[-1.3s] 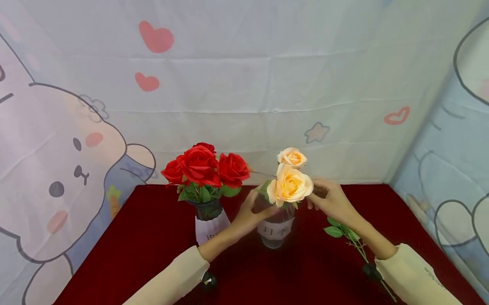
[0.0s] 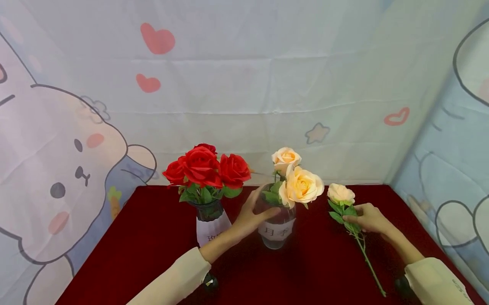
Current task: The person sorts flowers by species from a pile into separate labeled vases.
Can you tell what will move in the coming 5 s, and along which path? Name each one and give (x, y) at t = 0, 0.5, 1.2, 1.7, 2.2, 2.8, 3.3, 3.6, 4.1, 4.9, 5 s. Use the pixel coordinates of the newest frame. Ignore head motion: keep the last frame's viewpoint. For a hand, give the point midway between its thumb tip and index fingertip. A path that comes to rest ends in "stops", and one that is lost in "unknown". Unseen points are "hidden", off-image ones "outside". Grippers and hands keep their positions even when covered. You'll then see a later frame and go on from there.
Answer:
peach rose with leafy stem: (351, 225) (351, 195) (379, 179) (386, 170) (368, 165) (345, 161) (338, 160) (333, 166) (325, 161) (321, 165) (315, 168)
right hand: (335, 215) (341, 193) (366, 177) (373, 168) (351, 167) (328, 160) (324, 158) (318, 165) (312, 160) (308, 161) (304, 167)

